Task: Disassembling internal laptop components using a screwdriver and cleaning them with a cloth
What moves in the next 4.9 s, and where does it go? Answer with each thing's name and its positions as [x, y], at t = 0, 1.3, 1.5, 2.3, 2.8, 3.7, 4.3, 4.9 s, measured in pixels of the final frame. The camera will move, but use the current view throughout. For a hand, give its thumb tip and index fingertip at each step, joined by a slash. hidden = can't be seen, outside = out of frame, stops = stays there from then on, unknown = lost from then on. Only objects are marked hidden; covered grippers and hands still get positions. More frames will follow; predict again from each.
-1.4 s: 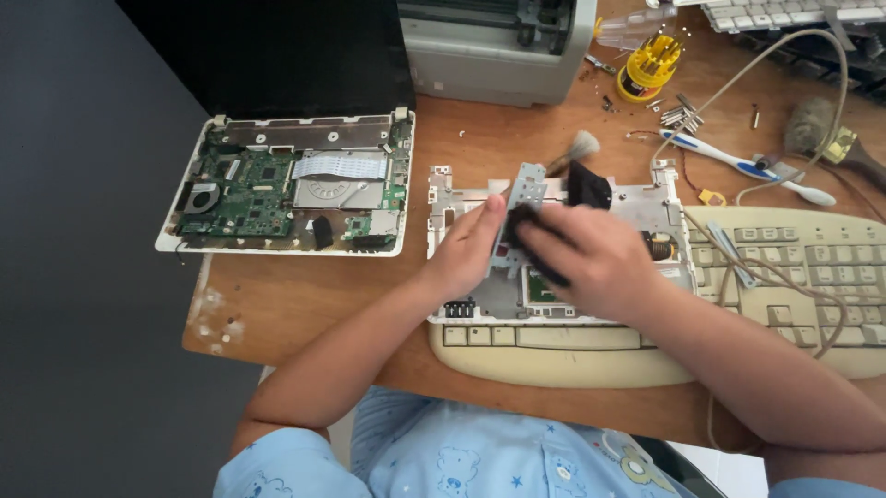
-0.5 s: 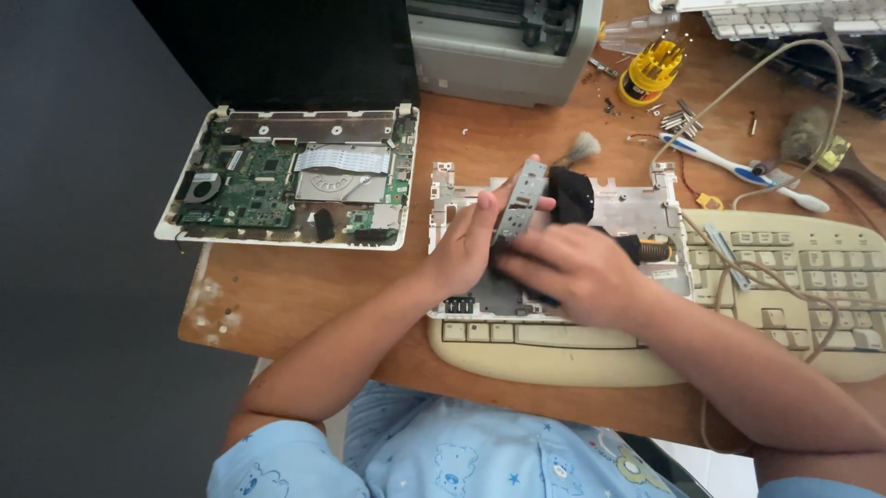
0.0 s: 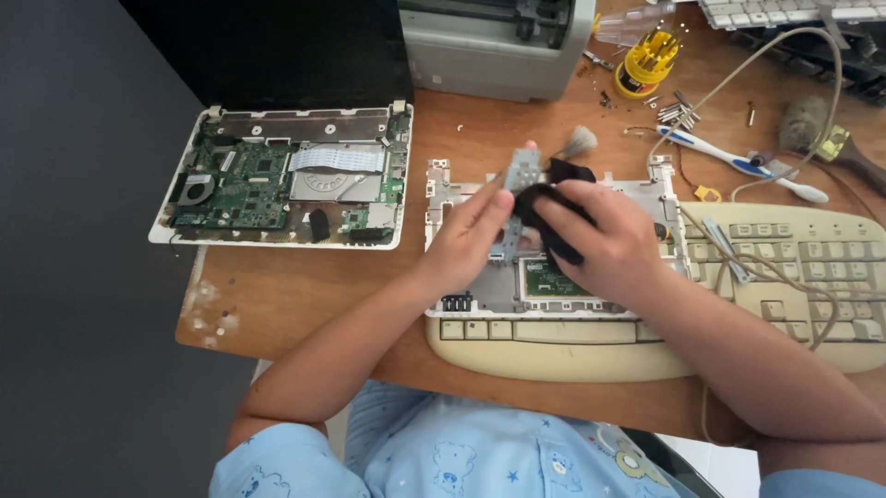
perforated metal bracket: [515, 202] [509, 188] [506, 189] [473, 167] [470, 162] [528, 208] [531, 210] [524, 204]
black cloth: [556, 214] [545, 223] [552, 223] [556, 218] [624, 199] [643, 243] [665, 248] [660, 256]
left hand: [504, 197]/[535, 161] [489, 188]/[516, 154] [487, 187]/[516, 155] [444, 150]/[501, 126] [436, 145]/[494, 128] [505, 225]/[532, 179] [505, 225]/[534, 185] [516, 221]/[533, 179]
right hand: [549, 230]/[536, 204] [524, 263]/[502, 250] [519, 277]/[499, 264] [527, 258]/[511, 240] [673, 167]/[652, 145] [559, 281]/[540, 269] [593, 291]/[582, 277] [582, 303]/[551, 292]

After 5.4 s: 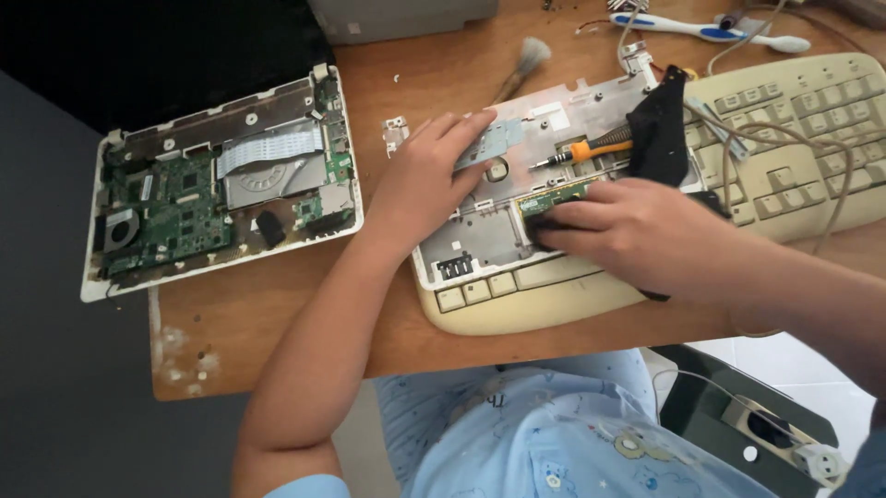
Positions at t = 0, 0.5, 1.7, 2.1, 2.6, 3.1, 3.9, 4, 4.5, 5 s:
black cloth: [656, 155] [715, 132] [645, 154] [644, 153] [649, 148] [647, 163] [691, 152] [695, 155] [676, 141] [670, 136]
right hand: [582, 246]/[541, 238] [651, 198]/[623, 188] [545, 220]/[538, 217] [551, 223]/[528, 210] [594, 239]/[558, 220] [599, 262]/[559, 251] [658, 225]/[637, 213] [672, 193]/[655, 178] [650, 176]/[633, 166] [615, 188]/[597, 181]

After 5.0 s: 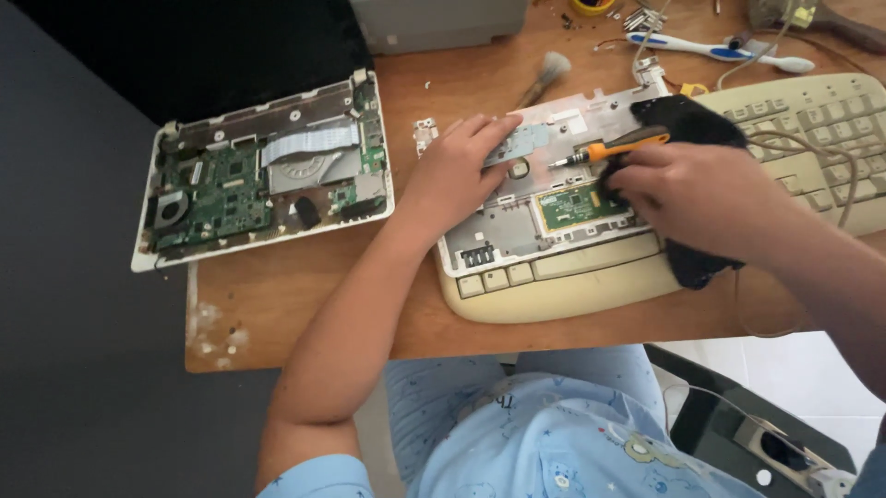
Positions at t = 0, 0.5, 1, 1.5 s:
black cloth: [685, 141] [672, 168] [687, 151] [692, 154]
right hand: [632, 189]/[615, 184] [553, 219]/[551, 213] [598, 218]/[596, 210] [619, 225]/[611, 220]

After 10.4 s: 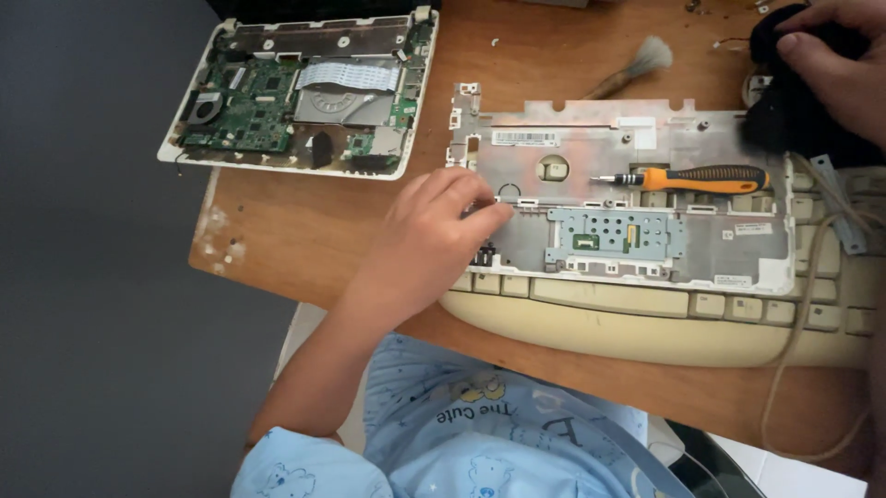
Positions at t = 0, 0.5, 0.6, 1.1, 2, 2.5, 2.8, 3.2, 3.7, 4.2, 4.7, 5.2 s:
black cloth: [800, 104] [789, 106] [792, 105] [804, 98] [813, 56] stops
left hand: [480, 219]/[497, 214] [503, 205]/[505, 206] [541, 203]/[542, 201] [642, 111]/[651, 108] [650, 215]/[679, 180] [631, 316]/[641, 257] [625, 300]/[638, 255] stops
right hand: [783, 33]/[778, 28] [779, 39]/[806, 24] [777, 41]/[791, 23] [748, 54]/[743, 46] [722, 158]/[722, 161] [690, 218]/[685, 212] [682, 220]/[678, 214] [685, 223]/[675, 212] [689, 223]/[686, 220] [686, 222]/[689, 222] [683, 224]/[688, 220] [699, 228]/[679, 225]

